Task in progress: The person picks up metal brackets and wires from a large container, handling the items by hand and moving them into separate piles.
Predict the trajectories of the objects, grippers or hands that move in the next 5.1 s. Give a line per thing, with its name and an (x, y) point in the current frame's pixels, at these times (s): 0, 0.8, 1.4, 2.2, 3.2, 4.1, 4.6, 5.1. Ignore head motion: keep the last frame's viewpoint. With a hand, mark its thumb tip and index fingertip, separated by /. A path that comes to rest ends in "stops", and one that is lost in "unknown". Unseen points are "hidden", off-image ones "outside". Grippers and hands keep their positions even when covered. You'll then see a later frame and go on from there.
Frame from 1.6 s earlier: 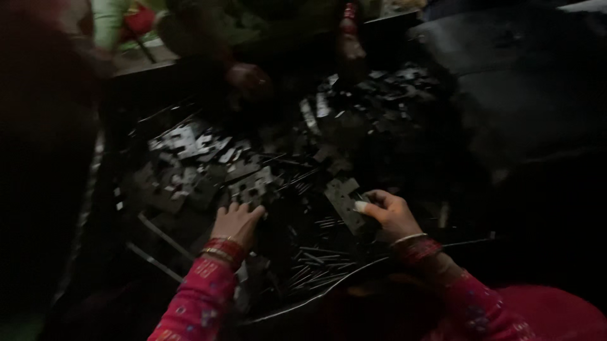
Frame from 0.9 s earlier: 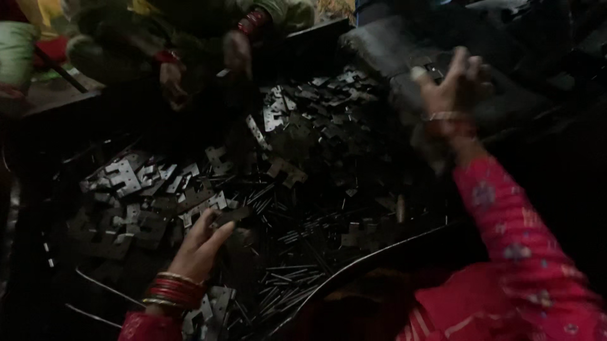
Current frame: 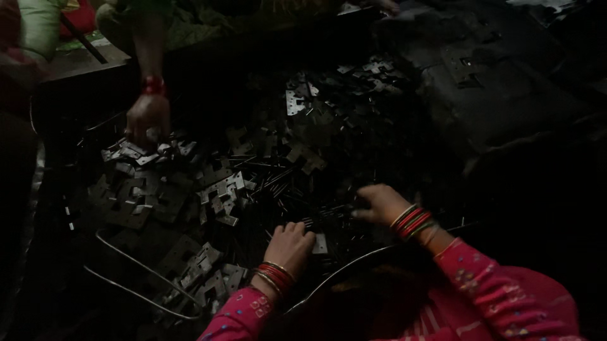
notched metal hinge plate: (317, 243) (324, 255) (312, 251) (270, 210) (302, 226) (455, 75) (472, 78) hidden
tabbed metal hinge plate: hidden (345, 185) (345, 190) (328, 188) (313, 222) (467, 72) (483, 76) hidden
notched metal hinge plate: hidden hidden hidden hidden hidden (221, 191) (267, 186) (303, 246)
left hand: (308, 246)/(311, 240) (314, 252)/(313, 251) (302, 250)/(299, 248) (285, 197)/(298, 195) (197, 232)/(193, 223) (214, 177)/(220, 185) (263, 186)/(276, 189) (292, 260)/(301, 245)
right hand: (350, 217)/(345, 203) (355, 198)/(358, 195) (357, 199)/(360, 196) (346, 192)/(339, 194) (325, 225)/(323, 218) (436, 82)/(462, 68) (374, 229)/(371, 210) (352, 200)/(356, 191)

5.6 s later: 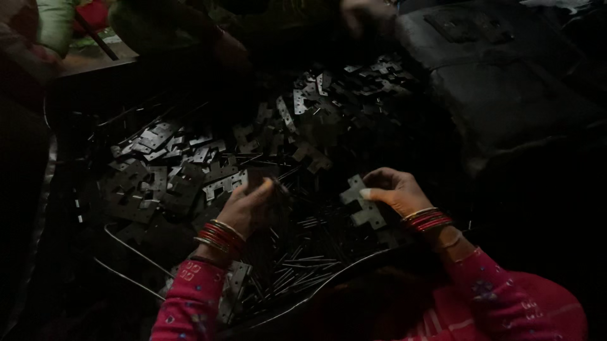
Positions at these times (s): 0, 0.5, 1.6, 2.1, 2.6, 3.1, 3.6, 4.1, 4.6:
notched metal hinge plate: (263, 184) (303, 223) (327, 178) (463, 63) (467, 70) hidden hidden hidden hidden
tabbed metal hinge plate: (363, 202) (316, 219) (339, 174) (476, 60) (483, 68) hidden hidden hidden hidden
notched metal hinge plate: hidden hidden hidden hidden (244, 192) (219, 140) (323, 244) (324, 239) (270, 186)
tabbed metal hinge plate: hidden hidden hidden hidden hidden hidden hidden (366, 213) (355, 186)
left hand: (269, 184)/(277, 186) (292, 196)/(316, 208) (218, 204)/(217, 187) (229, 210)/(217, 197) (258, 201)/(247, 185) (221, 159)/(215, 140) (312, 261)/(308, 251) (310, 253)/(313, 244) (280, 187)/(285, 182)
right hand: (363, 192)/(362, 182) (308, 203)/(311, 190) (347, 186)/(343, 179) (478, 62)/(485, 63) (376, 164)/(394, 158) (352, 178)/(357, 170) (359, 221)/(359, 201) (369, 226)/(364, 198) (359, 187)/(354, 174)

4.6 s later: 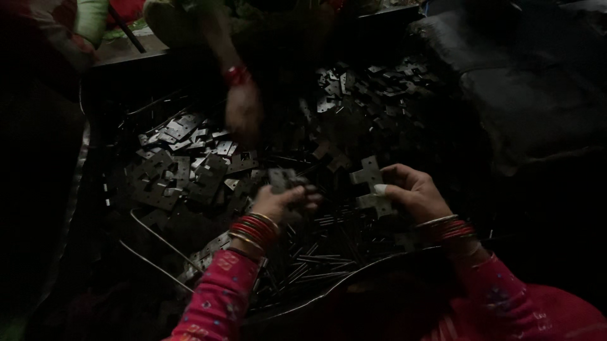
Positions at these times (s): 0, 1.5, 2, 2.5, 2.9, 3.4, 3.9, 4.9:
notched metal hinge plate: (287, 183) (390, 122) (499, 67) (513, 70) hidden hidden hidden hidden
tabbed metal hinge plate: (374, 187) (401, 121) (512, 66) (525, 69) hidden hidden hidden hidden
notched metal hinge plate: hidden (222, 181) (232, 164) (344, 237) (301, 224) (340, 250) (287, 182) (332, 204)
tabbed metal hinge plate: hidden hidden hidden hidden hidden (377, 199) (371, 189) (343, 201)
left hand: (299, 184)/(304, 180) (232, 194)/(222, 175) (211, 148)/(224, 147) (342, 200)/(357, 238) (308, 235)/(289, 232) (326, 253)/(325, 249) (297, 192)/(301, 187) (306, 170)/(322, 179)
right hand: (379, 187)/(375, 174) (410, 142)/(418, 129) (493, 72)/(527, 58) (409, 184)/(418, 171) (384, 185)/(385, 174) (377, 195)/(377, 195) (389, 196)/(384, 191) (354, 215)/(347, 207)

